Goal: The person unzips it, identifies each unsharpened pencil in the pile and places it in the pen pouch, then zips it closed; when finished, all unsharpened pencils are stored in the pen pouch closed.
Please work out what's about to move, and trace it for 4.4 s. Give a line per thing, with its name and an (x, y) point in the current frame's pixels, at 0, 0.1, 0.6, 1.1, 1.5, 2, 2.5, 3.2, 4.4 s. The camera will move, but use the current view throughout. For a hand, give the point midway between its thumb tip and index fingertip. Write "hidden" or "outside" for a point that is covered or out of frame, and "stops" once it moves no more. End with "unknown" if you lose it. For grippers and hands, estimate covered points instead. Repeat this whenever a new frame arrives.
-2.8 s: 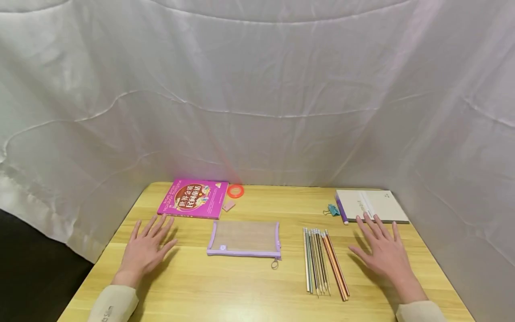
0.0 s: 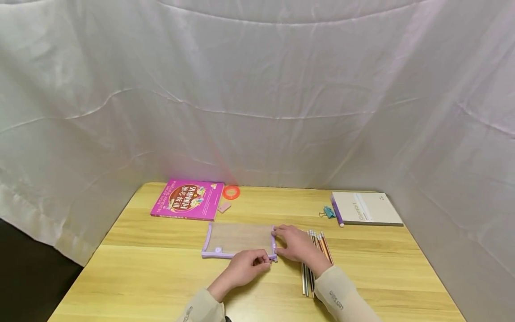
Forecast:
left hand: (271, 267) (271, 267) (265, 265) (247, 265) (231, 263) (207, 259) (195, 257) (195, 258) (234, 252)

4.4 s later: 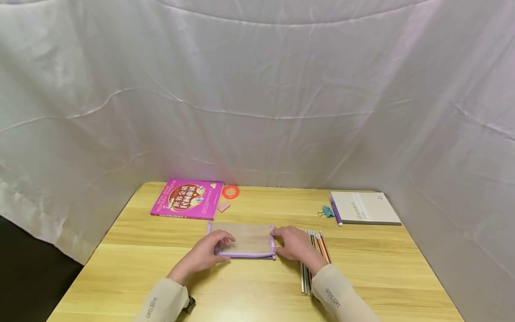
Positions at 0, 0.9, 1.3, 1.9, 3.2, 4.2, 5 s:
clear mesh pen pouch with purple zipper: (241, 241) (241, 241) (241, 240) (241, 241) (235, 249) stops
left hand: (234, 250) (232, 250) (232, 250) (234, 254) (246, 253) (245, 264) (244, 264)
right hand: (273, 242) (273, 242) (273, 242) (313, 227) (329, 253) stops

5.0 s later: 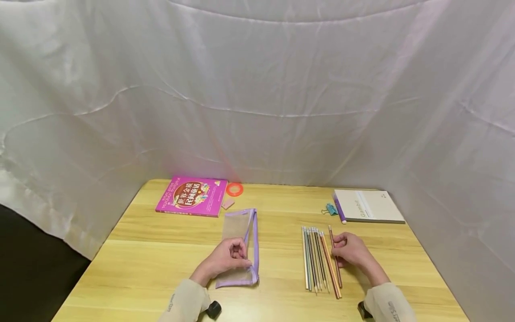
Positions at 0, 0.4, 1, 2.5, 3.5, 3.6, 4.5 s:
reddish-brown unsharpened pencil: (336, 257) (335, 250) (300, 239) (260, 241) (253, 240) stops
right hand: (335, 248) (335, 238) (304, 230) (259, 240) (254, 242) (254, 241) (326, 232)

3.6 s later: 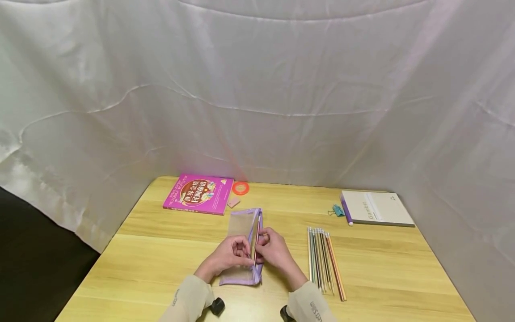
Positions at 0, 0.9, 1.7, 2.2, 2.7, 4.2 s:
clear mesh pen pouch with purple zipper: (243, 247) (242, 245) (248, 244) (253, 244) (253, 246) (253, 253)
yellow unsharpened pencil: (336, 269) (336, 269) (336, 269) (336, 266) (336, 265) (299, 242)
right hand: (258, 241) (331, 233) (336, 249) (336, 250) (336, 250) (308, 219)

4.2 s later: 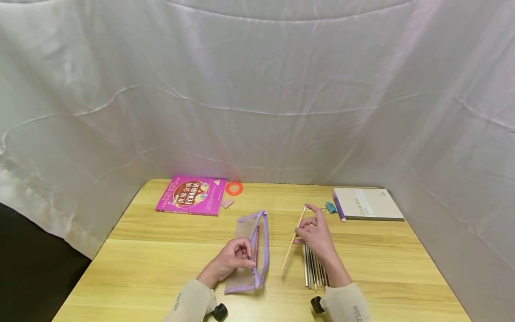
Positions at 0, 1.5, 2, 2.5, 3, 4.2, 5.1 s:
yellow unsharpened pencil: (294, 240) (265, 246) (262, 248) stops
right hand: (302, 217) (269, 231) (264, 234) (266, 234) (279, 231) (325, 243) (324, 245)

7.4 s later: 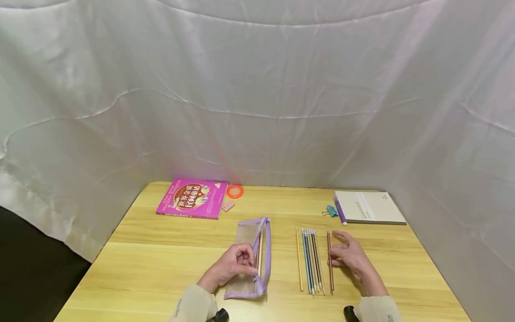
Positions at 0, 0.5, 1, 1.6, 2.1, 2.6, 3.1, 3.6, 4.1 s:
dark red unsharpened pencil: (330, 261) (312, 251) (281, 247) (270, 253) (264, 253) (262, 254) (260, 255) stops
right hand: (332, 243) (321, 231) (292, 228) (277, 237) (269, 240) (267, 242) (267, 242) (268, 241) (291, 241)

